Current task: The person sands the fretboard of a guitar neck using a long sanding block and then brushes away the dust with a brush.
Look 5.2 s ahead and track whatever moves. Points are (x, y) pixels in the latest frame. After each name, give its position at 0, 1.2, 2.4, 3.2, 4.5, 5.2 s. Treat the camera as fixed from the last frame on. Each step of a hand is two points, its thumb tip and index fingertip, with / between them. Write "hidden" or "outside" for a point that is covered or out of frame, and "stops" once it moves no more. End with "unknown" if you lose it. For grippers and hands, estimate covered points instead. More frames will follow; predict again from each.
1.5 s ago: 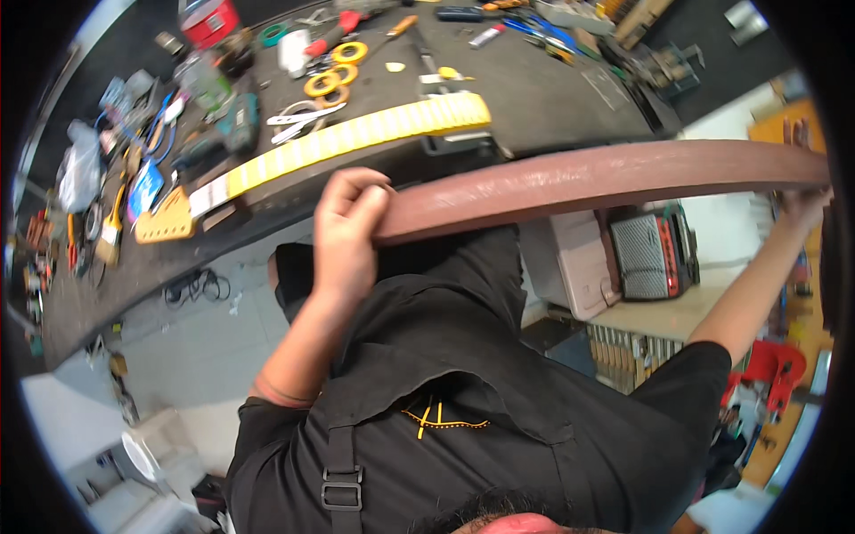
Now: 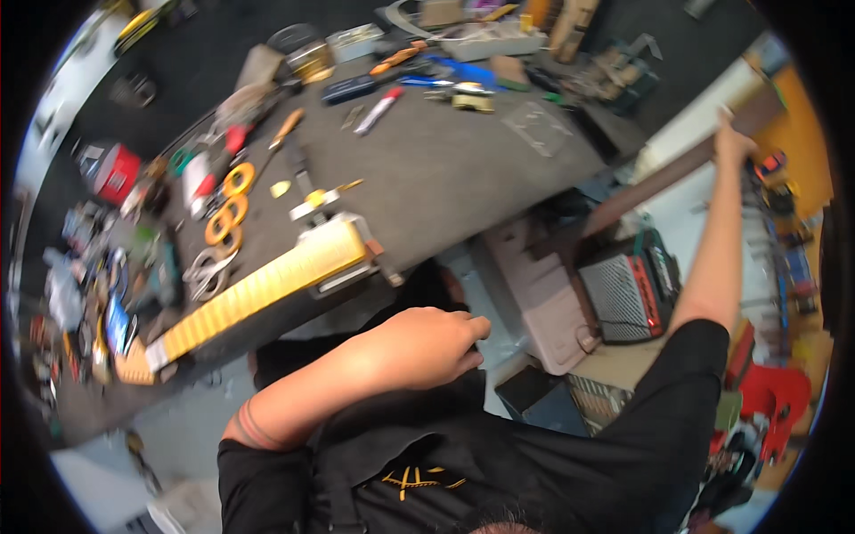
long reddish-brown sanding block: (672, 171) (632, 252) stops
red-handled dust brush: (235, 138) (238, 149) (124, 311) (129, 349) (346, 158) (372, 255)
left hand: (473, 361)/(469, 339) (325, 449)/(324, 449) (261, 369)/(251, 364) (258, 371)/(256, 368) (252, 365)/(251, 365) (251, 364)/(248, 365)
right hand: (718, 104)/(742, 134) (227, 146)/(247, 136) (149, 295)/(145, 266) (152, 334)/(147, 307) (400, 165)/(393, 131) (422, 265)/(409, 221)

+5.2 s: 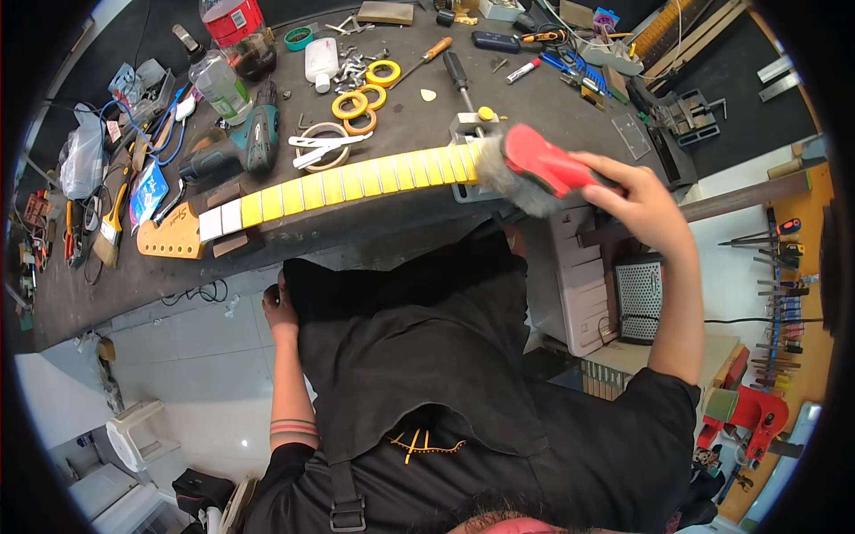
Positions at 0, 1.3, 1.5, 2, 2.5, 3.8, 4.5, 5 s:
red-handled dust brush: (554, 170) (488, 147) (452, 192) (520, 153) (447, 97) (317, 163) (186, 169) (173, 229)
left hand: (285, 283)/(276, 285) (405, 227)/(420, 197) (433, 152)/(472, 167) (519, 177)/(541, 140) (449, 116)/(482, 78) (306, 197)/(350, 130) (192, 196)/(190, 134) (186, 259)/(173, 196)
right hand: (588, 191)/(575, 157) (525, 164)/(489, 191) (461, 221)/(412, 244) (573, 142)/(564, 138) (562, 141)/(557, 138) stops

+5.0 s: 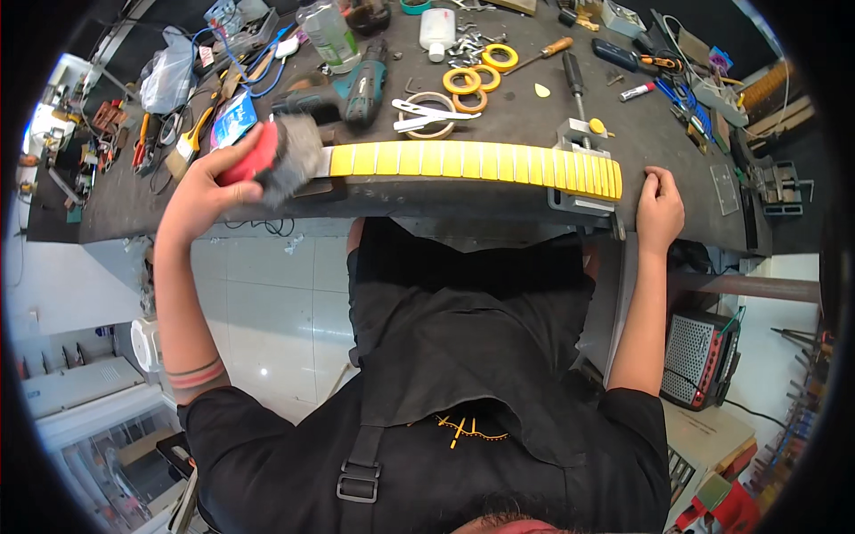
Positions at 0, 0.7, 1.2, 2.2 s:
red-handled dust brush: (254, 160) (286, 156) (480, 74) (585, 76)
left hand: (261, 193)/(260, 128) (285, 181)/(299, 107) (467, 103)/(527, 59) (585, 96)/(622, 73)

